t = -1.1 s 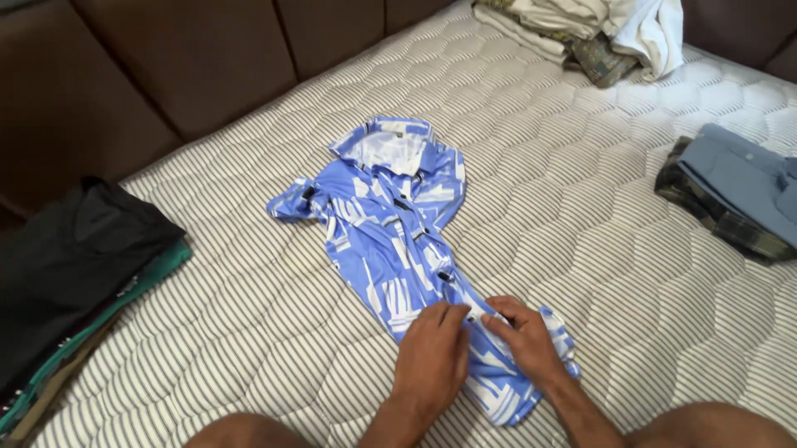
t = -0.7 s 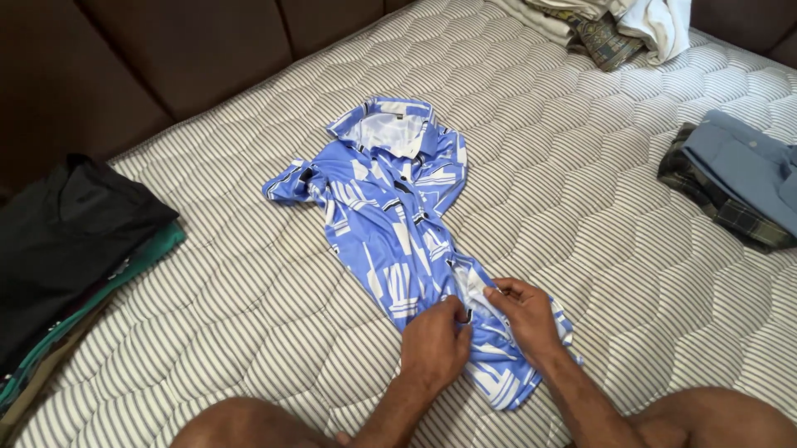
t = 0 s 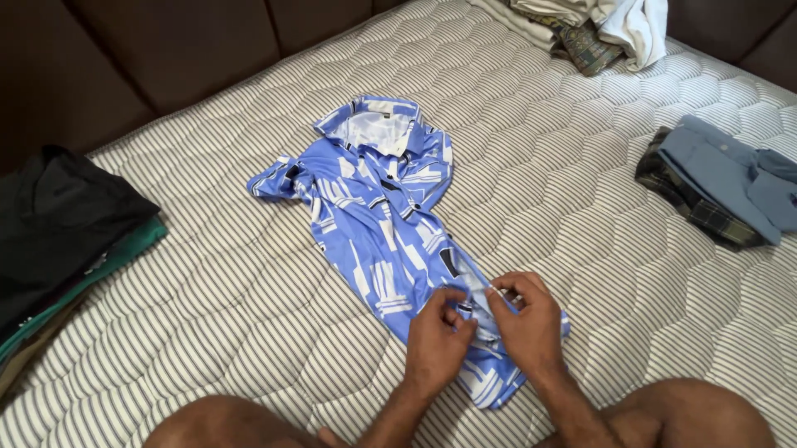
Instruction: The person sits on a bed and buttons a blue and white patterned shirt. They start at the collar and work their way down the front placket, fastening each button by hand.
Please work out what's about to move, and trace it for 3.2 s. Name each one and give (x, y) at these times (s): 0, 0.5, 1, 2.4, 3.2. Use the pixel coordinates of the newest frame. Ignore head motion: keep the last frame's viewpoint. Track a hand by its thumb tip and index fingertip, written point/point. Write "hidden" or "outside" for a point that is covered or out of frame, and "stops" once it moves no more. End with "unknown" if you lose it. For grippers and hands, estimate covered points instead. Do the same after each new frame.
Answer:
left hand: (472, 322)/(462, 303) (464, 303)/(452, 304) (479, 304)/(458, 316) (466, 307)/(462, 310) (460, 304)/(463, 317)
right hand: (489, 292)/(494, 285) (478, 301)/(479, 299) (480, 304)/(478, 300) (479, 315)/(478, 302) (468, 317)/(467, 304)

